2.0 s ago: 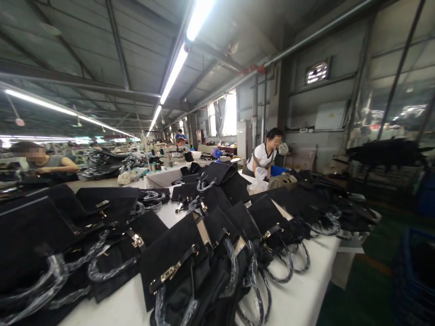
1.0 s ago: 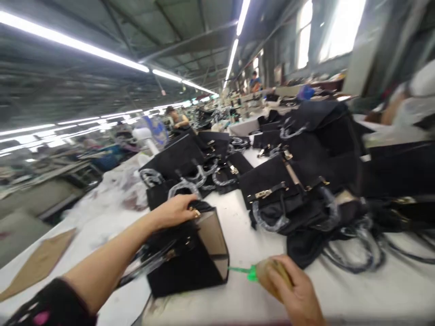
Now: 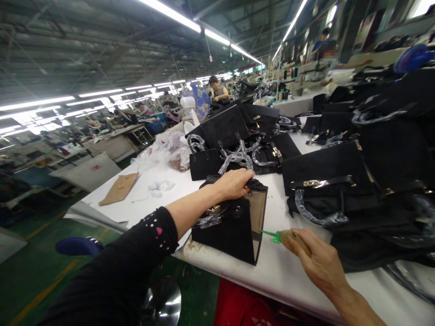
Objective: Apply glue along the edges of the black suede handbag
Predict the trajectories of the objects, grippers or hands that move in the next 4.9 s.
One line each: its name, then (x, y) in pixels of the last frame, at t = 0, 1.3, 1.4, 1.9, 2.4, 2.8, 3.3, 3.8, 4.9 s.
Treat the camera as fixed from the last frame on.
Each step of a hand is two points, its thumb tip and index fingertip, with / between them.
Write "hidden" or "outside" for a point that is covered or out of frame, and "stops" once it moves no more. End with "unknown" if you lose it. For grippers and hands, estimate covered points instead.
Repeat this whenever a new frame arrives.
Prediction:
glue bottle with green nozzle: (292, 241) (288, 242) (289, 236) (291, 240) (299, 229) (303, 228) (303, 227) (298, 232) (295, 236)
left hand: (245, 187)/(250, 183) (251, 195)/(254, 188) (251, 195)/(254, 189) (253, 197)/(256, 190) (253, 195)/(255, 189) stops
right hand: (291, 242)/(288, 238) (283, 233)/(291, 243) (285, 232)/(290, 241) (287, 233)/(293, 242) (297, 228)/(294, 225) (303, 227)/(301, 219) (303, 227)/(299, 220) (298, 228)/(294, 221) (295, 236)/(291, 232)

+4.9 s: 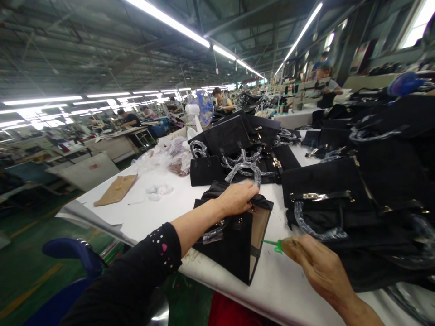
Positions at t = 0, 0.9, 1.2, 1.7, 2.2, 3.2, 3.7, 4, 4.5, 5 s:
black suede handbag: (232, 235) (234, 232) (233, 233) (231, 237) (228, 238) (217, 247) (215, 257) (214, 265) stops
glue bottle with green nozzle: (295, 249) (290, 259) (291, 267) (288, 266) (293, 263) (284, 278) (290, 271) (287, 273) (286, 259) (285, 253)
left hand: (250, 201)/(253, 197) (251, 200)/(254, 196) (251, 204)/(253, 199) (246, 209)/(248, 207) (241, 216)/(242, 211) (227, 234)/(229, 233) (223, 242)/(229, 241) (223, 250)/(230, 247) (219, 252)/(232, 253) (219, 254)/(227, 260)
right hand: (294, 249)/(291, 245) (289, 257)/(286, 254) (290, 261)/(290, 266) (288, 259)/(289, 267) (290, 258)/(290, 265) (286, 268)/(286, 277) (288, 267)/(286, 272) (287, 266)/(284, 271) (285, 257)/(282, 260) (286, 250)/(283, 250)

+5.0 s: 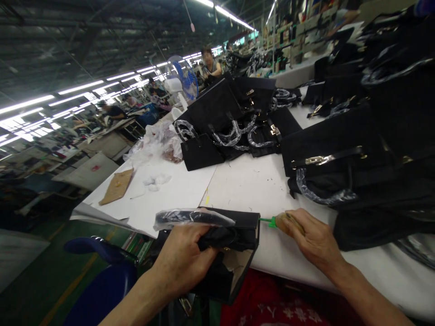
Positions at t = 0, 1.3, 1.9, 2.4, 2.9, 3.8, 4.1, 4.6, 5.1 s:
black suede handbag: (209, 252) (213, 263) (211, 261) (212, 262) (211, 262) (211, 260) stops
glue bottle with green nozzle: (287, 224) (289, 242) (291, 243) (291, 244) (295, 243) (295, 255) (294, 259) (298, 249) (294, 265)
left hand: (215, 239)/(224, 242) (215, 265)/(225, 263) (213, 275)/(220, 275) (207, 278)/(218, 276) (208, 277)/(218, 274) (208, 275)/(219, 272) (208, 277)/(217, 273) (210, 275)/(219, 270) (212, 270)/(222, 263)
right hand: (288, 222)/(285, 221) (290, 238)/(291, 247) (291, 237)/(292, 245) (290, 237)/(294, 248) (293, 237)/(293, 242) (292, 248)/(291, 255) (292, 248)/(292, 256) (294, 244)/(290, 247) (293, 254)/(292, 264)

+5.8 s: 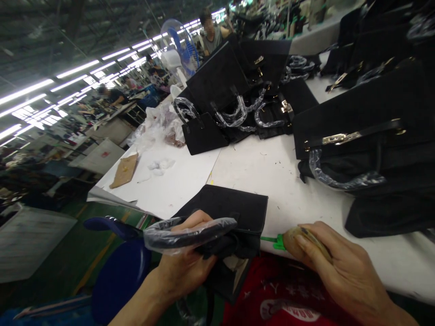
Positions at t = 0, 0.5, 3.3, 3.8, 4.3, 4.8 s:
black suede handbag: (217, 237) (218, 239) (221, 237) (221, 236) (213, 226) (205, 221)
glue bottle with green nozzle: (302, 244) (305, 258) hidden (311, 289) (318, 259) (332, 255)
left hand: (219, 238)/(228, 233) (221, 239)/(229, 234) (223, 239)/(231, 235) (223, 237)/(230, 237) (210, 220)/(211, 219) (191, 211)/(189, 210)
right hand: (303, 243)/(298, 245) (302, 252)/(298, 254) unknown

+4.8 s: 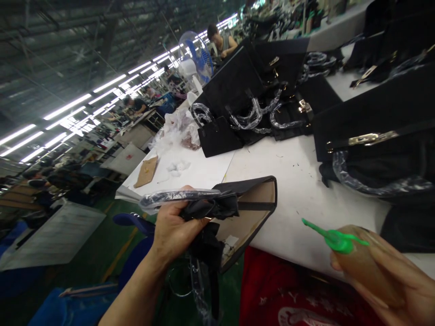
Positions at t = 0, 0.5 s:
black suede handbag: (223, 221) (215, 211)
left hand: (210, 211)/(208, 209) (218, 225)/(204, 233)

